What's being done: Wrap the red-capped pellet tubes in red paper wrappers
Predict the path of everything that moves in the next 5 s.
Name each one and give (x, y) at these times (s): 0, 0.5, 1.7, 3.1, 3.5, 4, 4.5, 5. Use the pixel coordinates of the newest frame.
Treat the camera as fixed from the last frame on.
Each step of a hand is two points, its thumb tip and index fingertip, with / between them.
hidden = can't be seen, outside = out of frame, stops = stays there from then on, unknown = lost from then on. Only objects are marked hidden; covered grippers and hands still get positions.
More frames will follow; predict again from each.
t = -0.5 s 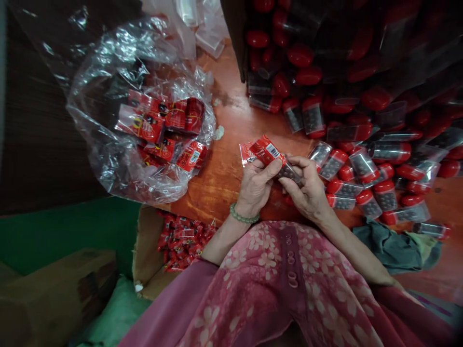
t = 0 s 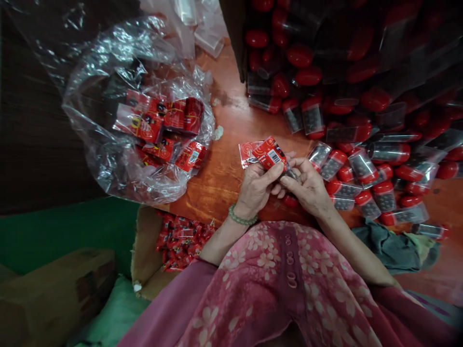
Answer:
red-capped pellet tube: (285, 168) (279, 168) (276, 173) hidden hidden hidden hidden hidden
red printed wrapper: (271, 155) (269, 159) (272, 168) hidden hidden hidden hidden hidden
red-capped pellet tube: hidden hidden hidden (293, 199) (293, 199) (293, 199) (292, 192) (296, 189)
left hand: (287, 162)/(295, 160) (279, 164)/(283, 157) (282, 172)/(291, 177) (173, 253)/(166, 237) (250, 180)/(248, 159) (262, 162)/(265, 158) stops
right hand: (281, 178)/(286, 169) (278, 183)/(286, 167) (281, 186)/(288, 188) (277, 177)/(271, 162) (268, 166)/(262, 160) (267, 162)/(266, 160) (298, 198)/(285, 193) (286, 197)/(285, 183)

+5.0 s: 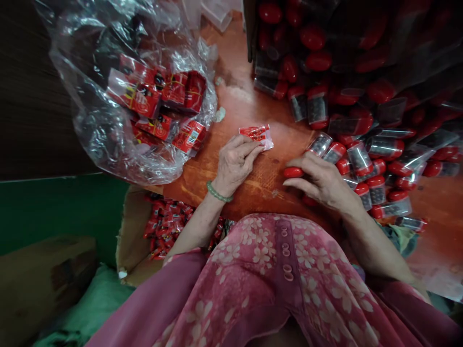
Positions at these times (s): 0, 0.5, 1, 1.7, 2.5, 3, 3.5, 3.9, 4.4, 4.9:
red-capped pellet tube: (296, 175) (307, 157) (296, 163) (296, 165) (301, 177) (291, 184) (289, 183) (293, 182) (289, 178) (284, 181)
red printed wrapper: (258, 139) (257, 146) (260, 163) (266, 177) (274, 179) (269, 186) (271, 186) (281, 186) (265, 182) (266, 185)
left hand: (262, 148)/(263, 146) (266, 150)/(260, 154) (271, 169)/(262, 170) (275, 180)/(267, 186) (280, 187)/(271, 182) (282, 191)/(273, 189) (289, 196)/(281, 181) (292, 189)/(287, 186) (282, 184)/(278, 180) (286, 192)/(276, 180)
right hand: (285, 183)/(284, 170) (300, 160)/(300, 140) (271, 177)/(268, 157) (270, 172)/(272, 161) (286, 199)/(279, 171) (288, 193)/(284, 186) (289, 191)/(289, 189) (289, 192)/(295, 188) (291, 181)/(288, 179) (290, 185)/(283, 179)

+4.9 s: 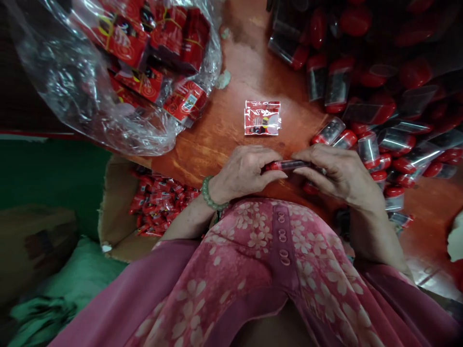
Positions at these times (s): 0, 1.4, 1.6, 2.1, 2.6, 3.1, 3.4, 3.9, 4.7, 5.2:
red-capped pellet tube: (291, 166) (283, 162) (296, 170) (306, 196) (308, 203) (300, 198) (298, 194) (302, 186) (305, 175) (305, 172)
red printed wrapper: (273, 167) (254, 138) (264, 148) (283, 172) (282, 185) (282, 179) (274, 174) (282, 161) (284, 153) (295, 160)
left hand: (291, 178)/(280, 165) (273, 156)/(266, 164) (280, 171)/(273, 165) (304, 202)/(287, 180) (312, 217)/(301, 195) (300, 207)/(298, 183) (304, 204)/(298, 182) (308, 191)/(298, 172) (307, 177)/(298, 160) (307, 184)/(301, 180)
right hand: (297, 171)/(288, 164) (284, 167)/(276, 158) (291, 180)/(286, 166) (298, 201)/(295, 190) (296, 205)/(297, 193) (297, 212)/(292, 197) (286, 197)/(288, 189) (287, 189)/(292, 185) (291, 178)/(296, 174) (302, 185)/(304, 166)

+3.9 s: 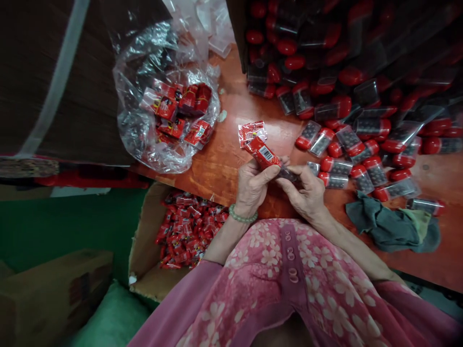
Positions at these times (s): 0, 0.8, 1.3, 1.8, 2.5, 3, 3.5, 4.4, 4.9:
red-capped pellet tube: (286, 172) (287, 163) (284, 158) (283, 159) (253, 181) hidden hidden hidden hidden
red printed wrapper: (263, 153) (265, 147) (272, 150) (277, 154) (254, 182) hidden hidden hidden hidden
red-capped pellet tube: (307, 135) (307, 135) (307, 135) (307, 135) (307, 135) (307, 135) (307, 135) (307, 136) (295, 142)
left hand: (282, 166)/(279, 161) (281, 157)/(279, 152) (283, 163)/(285, 168) (283, 163)/(286, 168) (258, 190)/(260, 188) (185, 226)/(165, 205) unknown
right hand: (277, 180)/(281, 176) (278, 170)/(281, 165) (282, 168)/(286, 156) (284, 173)/(287, 162) (262, 200)/(262, 184) (293, 160)/(287, 153) (264, 145)/(256, 134) (299, 154)/(303, 131) (291, 150)/(291, 137)

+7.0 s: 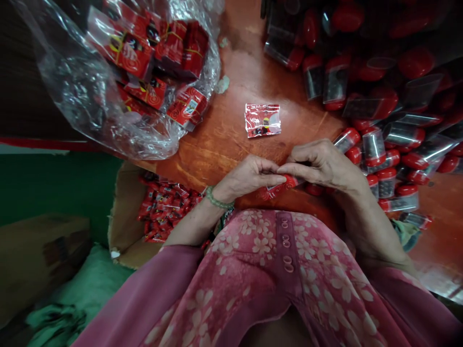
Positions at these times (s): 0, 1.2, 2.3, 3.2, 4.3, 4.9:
red-capped pellet tube: (292, 179) (289, 192) (286, 191) (289, 185) (286, 177) (266, 192)
red printed wrapper: (276, 188) (277, 193) (276, 192) (272, 194) (280, 185) (262, 194)
left hand: (291, 182)/(288, 182) (287, 197)/(287, 196) (283, 193)/(280, 198) (291, 194)/(273, 202) (285, 185)/(286, 192) (262, 192)/(268, 190)
right hand: (278, 171)/(293, 178) (292, 193)/(284, 192) (288, 192)/(281, 194) (288, 190)/(281, 188) (281, 183)/(276, 161) (269, 191)/(258, 178)

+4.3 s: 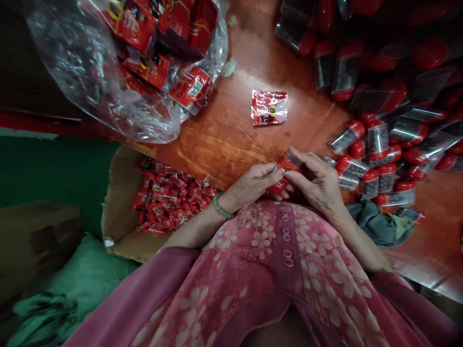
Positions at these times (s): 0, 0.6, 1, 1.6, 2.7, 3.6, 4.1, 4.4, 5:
red-capped pellet tube: (291, 165) (267, 179) hidden hidden hidden hidden hidden hidden hidden
red printed wrapper: (284, 173) (266, 182) hidden hidden hidden hidden hidden hidden hidden
red-capped pellet tube: (328, 164) (328, 164) (328, 164) (328, 164) (311, 169) (304, 151) (313, 151) (304, 169) (295, 176)
red printed wrapper: (269, 107) (269, 107) (269, 107) (269, 107) (271, 108) (264, 120) (270, 146) (271, 165) (274, 173)
red printed wrapper: hidden hidden hidden hidden hidden (269, 106) (258, 123) stops
left hand: (290, 172)/(289, 182) (266, 180)/(272, 180) (172, 213)/(182, 197) (374, 223)/(371, 217) (276, 125)/(281, 116) (262, 127)/(263, 122) (274, 151)/(268, 147) (283, 172)/(279, 165) (284, 177)/(283, 173)
right hand: (285, 172)/(282, 149) (274, 179)/(262, 166) (369, 219)/(375, 202) (373, 222)/(370, 224) (315, 174)/(306, 164) (305, 160)/(296, 151) (309, 161)/(305, 145) (303, 179)/(291, 166) (297, 181)/(284, 170)

